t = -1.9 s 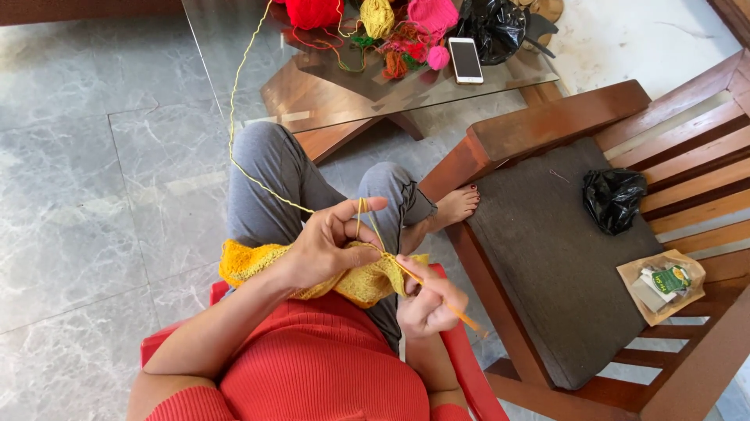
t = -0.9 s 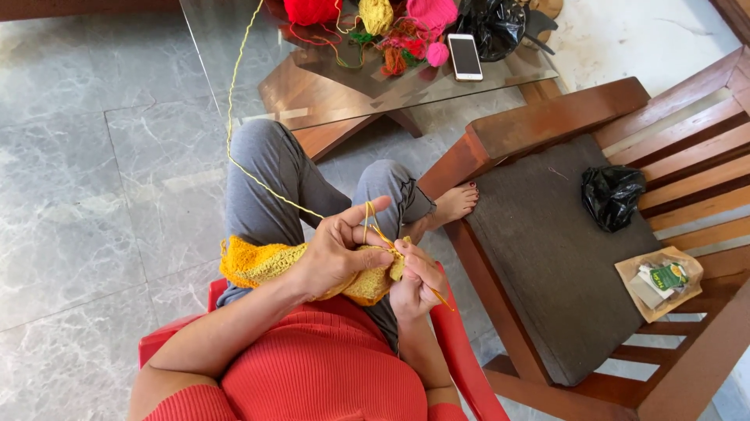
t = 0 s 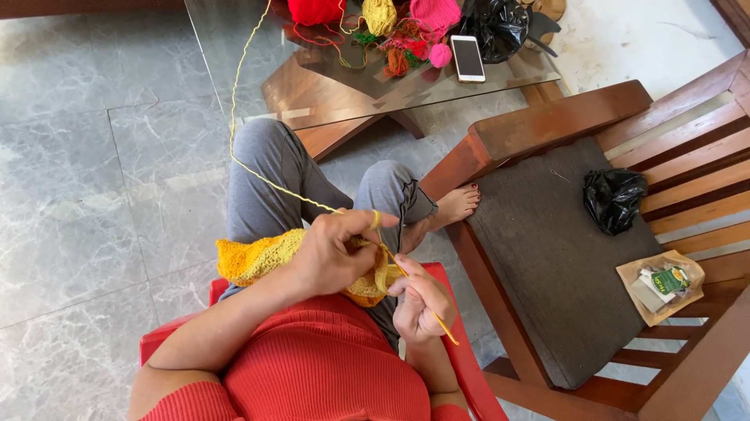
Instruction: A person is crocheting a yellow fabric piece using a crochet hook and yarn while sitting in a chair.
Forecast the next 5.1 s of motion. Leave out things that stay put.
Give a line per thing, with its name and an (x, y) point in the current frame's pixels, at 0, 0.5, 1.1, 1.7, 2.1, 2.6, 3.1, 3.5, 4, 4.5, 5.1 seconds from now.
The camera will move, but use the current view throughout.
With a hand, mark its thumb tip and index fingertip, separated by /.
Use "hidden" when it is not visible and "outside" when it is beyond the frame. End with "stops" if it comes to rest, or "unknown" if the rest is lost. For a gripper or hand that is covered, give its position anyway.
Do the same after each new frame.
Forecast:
orange crochet hook: (420, 294) (424, 263) (438, 253) (426, 280) (419, 263) (436, 290) (420, 284) (428, 285) (436, 295) (434, 302) (439, 294)
yellow crocheted fabric piece: (314, 264) (319, 269) (337, 271) (323, 269) (323, 269) (328, 267) (322, 269) (327, 268) (328, 269) (331, 274) (330, 275)
left hand: (375, 248)/(392, 229) (398, 266)/(409, 223) (366, 230)/(371, 185) (407, 270)/(387, 185) (400, 260)/(387, 190) (384, 255)/(390, 199) (399, 269)/(394, 194) (397, 253)/(392, 191) (387, 250)/(395, 206) (378, 258)/(396, 224) (383, 271)/(398, 213)
right hand: (412, 286)/(411, 279) (433, 264)/(419, 259) (452, 254)/(439, 254) (424, 267)/(423, 267) (420, 271)/(416, 257) (444, 295)/(435, 282) (420, 282)/(415, 272) (431, 287)/(427, 275) (444, 301)/(434, 288) (440, 311)/(434, 297) (444, 296)/(435, 288)

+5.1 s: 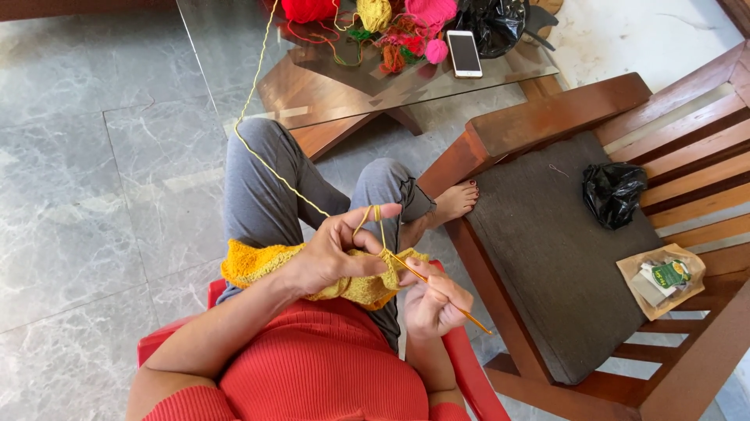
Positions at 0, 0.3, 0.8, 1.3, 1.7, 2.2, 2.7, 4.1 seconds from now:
orange crochet hook: (438, 292) (434, 295) (436, 293) (429, 295) (431, 296) (432, 292) (465, 297) (437, 280)
left hand: (381, 271)/(396, 212) (376, 266)/(395, 211) (379, 275)/(394, 210) (385, 269)/(392, 205) (370, 264)/(389, 214) (370, 263)/(391, 225) (365, 256)/(385, 218) (385, 257)/(385, 245)
right hand: (443, 295)/(435, 287) (440, 296)/(433, 291) (440, 295)/(432, 288) (428, 301)/(425, 287) (437, 308)/(428, 293) (437, 298)/(430, 286) (466, 291)/(455, 289) (442, 284)/(431, 273)

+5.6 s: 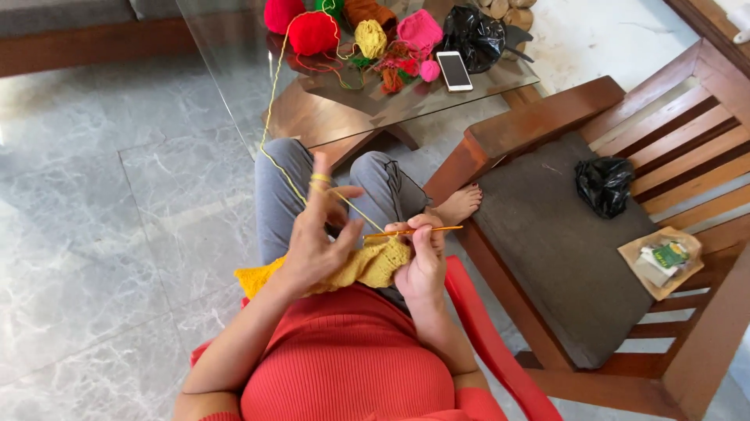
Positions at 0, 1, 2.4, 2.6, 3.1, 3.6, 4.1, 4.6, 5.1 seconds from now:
orange crochet hook: (415, 232) (434, 239) (418, 261) (435, 283) (432, 264) (402, 253) (408, 256) (425, 258) (435, 254)
yellow crocheted fabric piece: (340, 267) (353, 265) (359, 267) (358, 265) (354, 275) (347, 266) (345, 264) (347, 260) (346, 269)
left hand: (363, 222)/(343, 180) (386, 253)/(377, 192) (383, 247)/(377, 201) (382, 250)/(376, 204) (386, 249)/(384, 208) (386, 246)/(368, 194) (388, 246)/(374, 196) (381, 242)/(371, 204) (373, 244)/(367, 230)
right hand: (432, 228)/(417, 225) (448, 240)/(434, 234) (415, 261)/(409, 253) (435, 289)/(430, 273) (434, 258)/(421, 252) (392, 245)/(392, 238) (396, 248)/(398, 240) (426, 262)/(415, 249) (443, 251)/(426, 257)

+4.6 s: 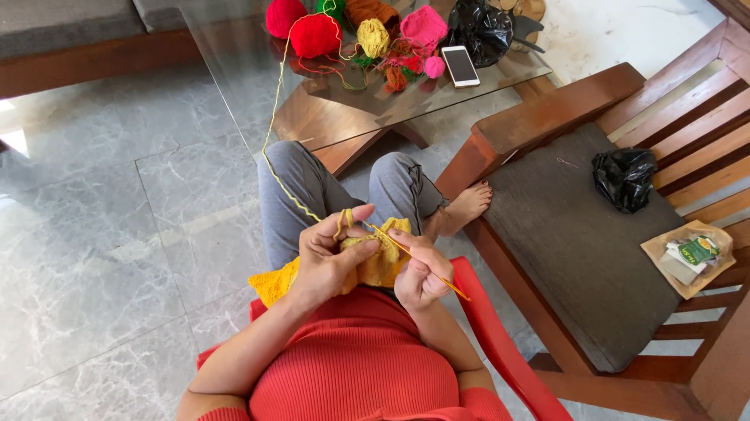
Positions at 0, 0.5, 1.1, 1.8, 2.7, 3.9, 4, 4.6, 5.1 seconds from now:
orange crochet hook: (421, 262) (431, 257) (430, 255) (433, 268) (406, 268) (421, 273) (425, 270) (418, 279) (410, 285)
yellow crocheted fabric piece: (342, 264) (341, 274) (343, 274) (342, 273) (347, 280) (336, 274) stops
left hand: (377, 245)/(366, 207) (369, 248)/(363, 234) (379, 251)/(365, 224) (382, 257)/(368, 203) (339, 230)/(359, 225) (382, 245)/(358, 190) (383, 247)/(356, 188) (380, 248)/(360, 195) (363, 238)/(356, 197)
right hand: (421, 266)/(411, 252) (439, 254)/(423, 260) (437, 249)/(425, 256) (434, 268)/(421, 260) (406, 274)/(393, 260) (421, 276)/(415, 263) (427, 276)/(417, 264) (420, 287)/(416, 271) (408, 299)/(405, 281)

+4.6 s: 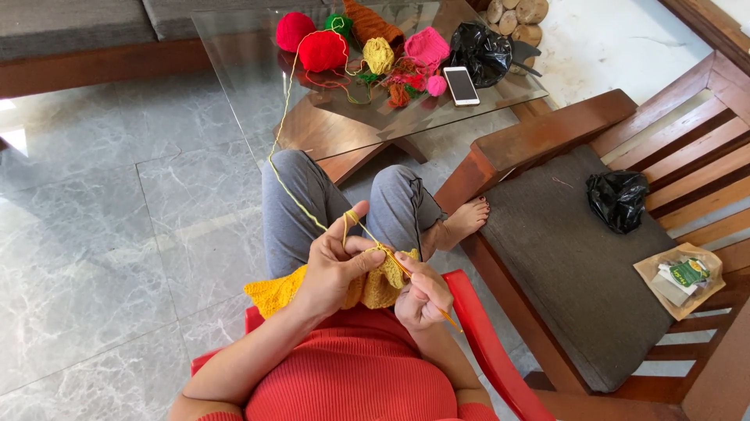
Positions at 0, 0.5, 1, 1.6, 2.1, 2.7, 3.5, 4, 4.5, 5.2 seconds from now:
orange crochet hook: (421, 288) (413, 294) (402, 295) (397, 299) (405, 281) (413, 257) (426, 283) (415, 297) (408, 297) (416, 284)
left hand: (385, 256)/(367, 204) (368, 246)/(362, 205) (364, 244)/(359, 206) (362, 245)/(359, 214) (361, 240)/(348, 210) (370, 241)/(363, 213) (379, 253)/(381, 241) (380, 253)/(382, 254) (370, 245)/(362, 246) (392, 267)/(380, 250)
right hand: (423, 296)/(419, 280) (411, 308)/(409, 290) (394, 306)/(393, 291) (384, 301)/(378, 291) (409, 291)/(399, 283) (425, 264)/(415, 260) (425, 284)/(419, 277) (403, 301)/(399, 293) (406, 304)/(401, 296) (416, 287)/(409, 280)

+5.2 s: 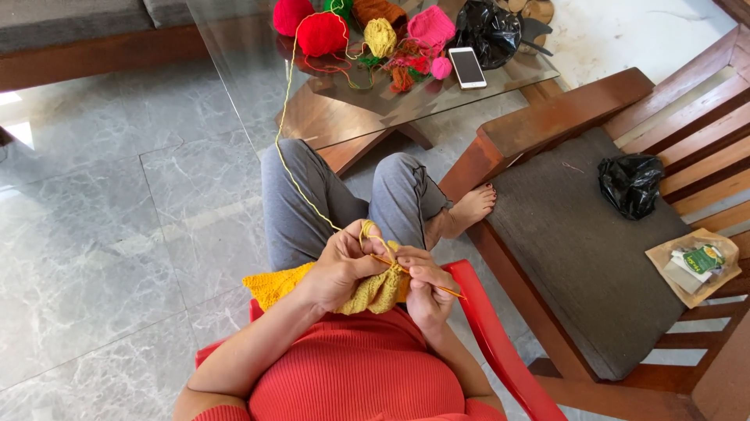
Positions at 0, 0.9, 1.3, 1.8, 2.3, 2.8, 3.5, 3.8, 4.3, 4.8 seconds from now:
orange crochet hook: (418, 276) (437, 292) (434, 293) (417, 282) (423, 277) (422, 281) (425, 259) (430, 265) (418, 267) (403, 260)
yellow crocheted fabric piece: (340, 285) (334, 277) (334, 277) (338, 287) (352, 281) (336, 281) (335, 277) (358, 274) (345, 272) (338, 274)
left hand: (393, 260)/(381, 243) (385, 255)/(378, 239) (379, 252)/(377, 243) (393, 259)/(395, 240) (358, 238)/(357, 256) (400, 265)/(394, 215) (403, 266)/(400, 258) (370, 238)/(360, 240) (391, 266)/(388, 220) (390, 245)/(376, 202)
right hand: (418, 280)/(411, 272) (437, 294)/(428, 282) (431, 294)/(423, 283) (410, 280)/(407, 272) (420, 275)/(414, 266) (403, 267)/(413, 265) (415, 247)/(418, 245) (420, 253)/(422, 248) (407, 257)/(407, 253) (399, 257)/(388, 250)

